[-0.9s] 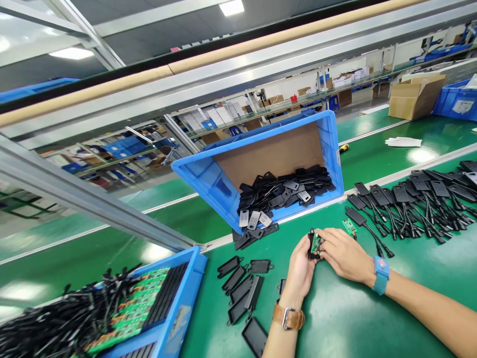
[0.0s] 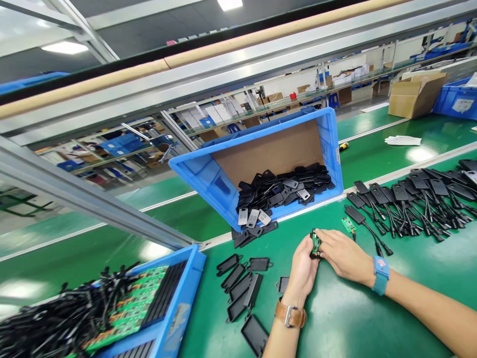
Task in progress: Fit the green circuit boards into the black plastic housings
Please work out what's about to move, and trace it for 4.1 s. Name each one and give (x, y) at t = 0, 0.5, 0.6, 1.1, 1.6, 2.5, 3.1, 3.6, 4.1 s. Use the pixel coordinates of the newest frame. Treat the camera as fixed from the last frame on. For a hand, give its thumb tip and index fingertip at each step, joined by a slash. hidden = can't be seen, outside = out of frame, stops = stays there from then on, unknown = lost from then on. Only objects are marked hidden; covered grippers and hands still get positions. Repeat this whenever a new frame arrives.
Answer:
green circuit board with black cable: (316, 244) (317, 246) (317, 246) (312, 240) (306, 241) (304, 243) (301, 245) (310, 249) (306, 253)
black plastic housing: (314, 245) (315, 247) (315, 247) (311, 242) (306, 243) (304, 244) (301, 246) (305, 254) (303, 257)
left hand: (315, 237)/(319, 232) (317, 238)/(319, 233) (318, 238)/(320, 232) (318, 239)/(318, 230) (311, 235)/(310, 231) (307, 238)/(306, 234) (303, 240)/(303, 237) (302, 250)/(310, 244) (301, 252)/(309, 244)
right hand: (324, 253)/(316, 251) (325, 256)/(315, 249) (324, 257)/(312, 246) (321, 256)/(314, 248) (318, 256)/(316, 255) (314, 257)/(324, 273) (315, 256)/(321, 271) (325, 271)/(325, 273) unknown

